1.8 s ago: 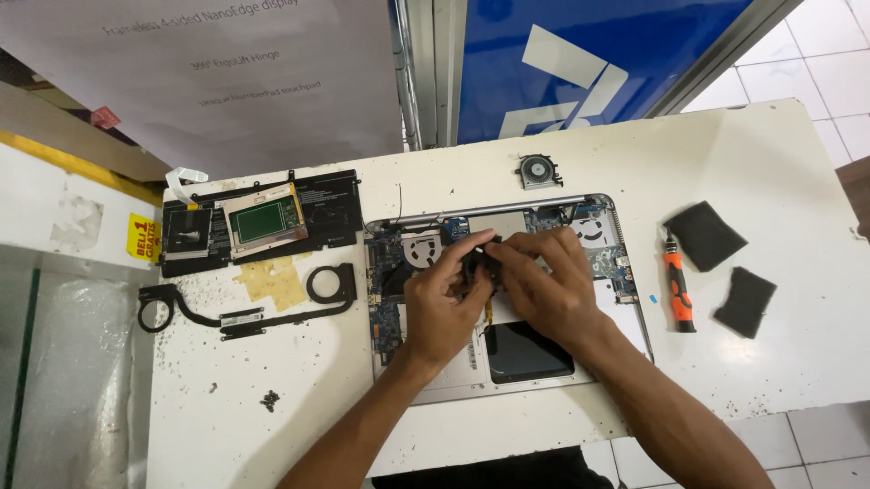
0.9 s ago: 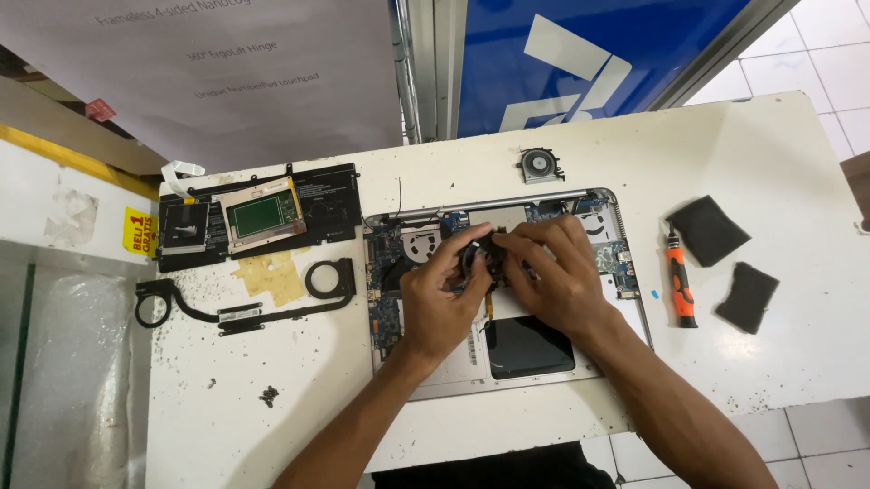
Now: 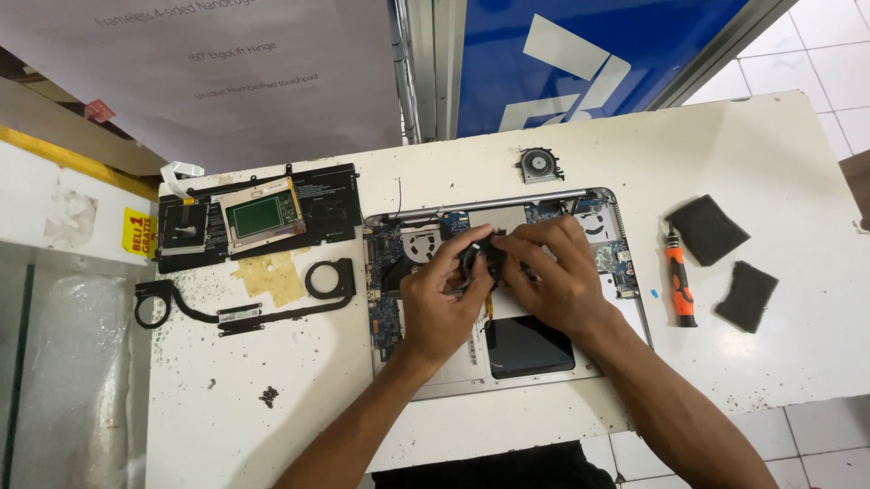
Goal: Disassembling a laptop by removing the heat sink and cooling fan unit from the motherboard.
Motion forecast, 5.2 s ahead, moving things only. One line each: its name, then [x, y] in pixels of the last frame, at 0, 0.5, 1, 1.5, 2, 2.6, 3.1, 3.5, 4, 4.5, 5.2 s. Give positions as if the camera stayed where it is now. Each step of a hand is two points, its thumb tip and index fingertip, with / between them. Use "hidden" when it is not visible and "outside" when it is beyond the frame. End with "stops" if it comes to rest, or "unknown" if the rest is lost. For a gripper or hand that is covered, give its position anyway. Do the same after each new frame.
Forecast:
right hand: [514, 240]/[496, 243] [513, 243]/[495, 246] [497, 247]/[488, 246] [507, 240]/[498, 237] [507, 243]/[492, 245] [510, 242]/[495, 243] [503, 245]/[488, 247] [510, 241]/[496, 243] [501, 248]/[488, 251] [510, 242]/[497, 244] [512, 240]/[497, 243]

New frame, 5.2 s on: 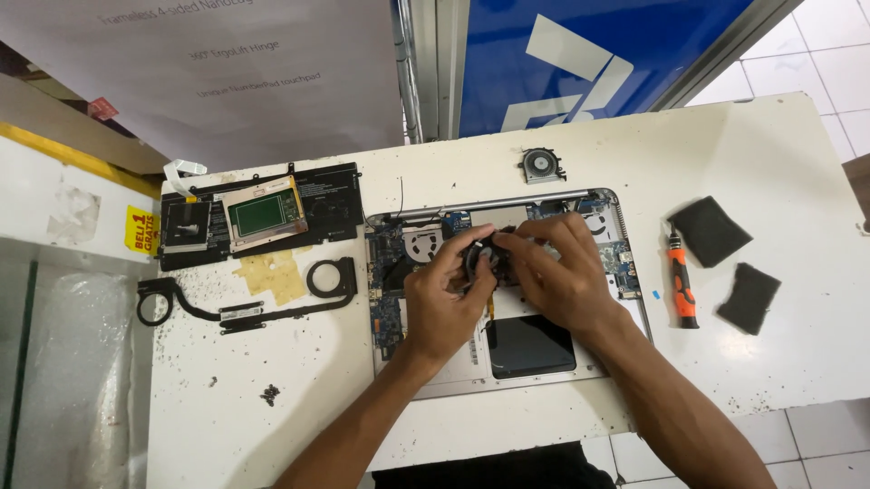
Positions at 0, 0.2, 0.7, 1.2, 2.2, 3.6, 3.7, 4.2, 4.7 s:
right hand: [511, 240]/[496, 243] [498, 250]/[483, 255] [514, 240]/[500, 242] [502, 248]/[490, 253] [501, 246]/[489, 252] [510, 242]/[495, 247] [509, 246]/[494, 251] [497, 250]/[481, 257] [509, 242]/[493, 247]

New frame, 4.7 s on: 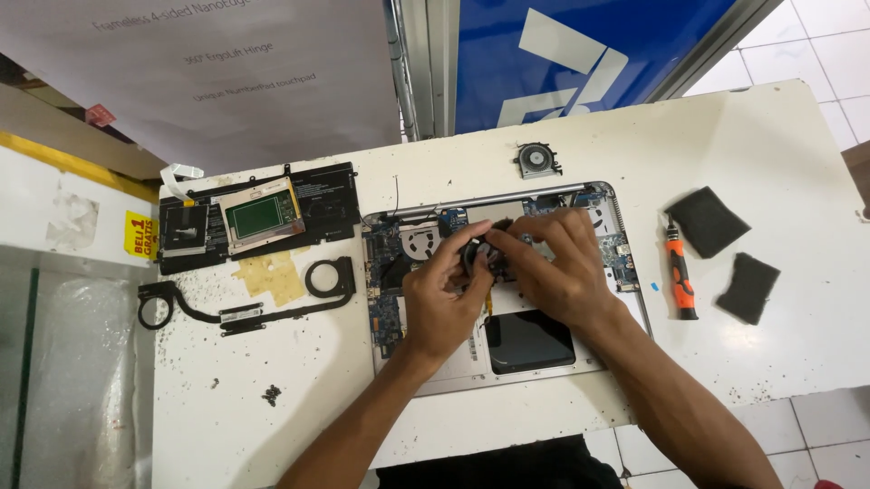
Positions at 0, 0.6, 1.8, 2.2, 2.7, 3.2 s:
right hand: [503, 237]/[487, 243] [500, 236]/[488, 241] [491, 248]/[479, 259] [500, 243]/[486, 249] [504, 247]/[490, 252] [507, 244]/[493, 242]

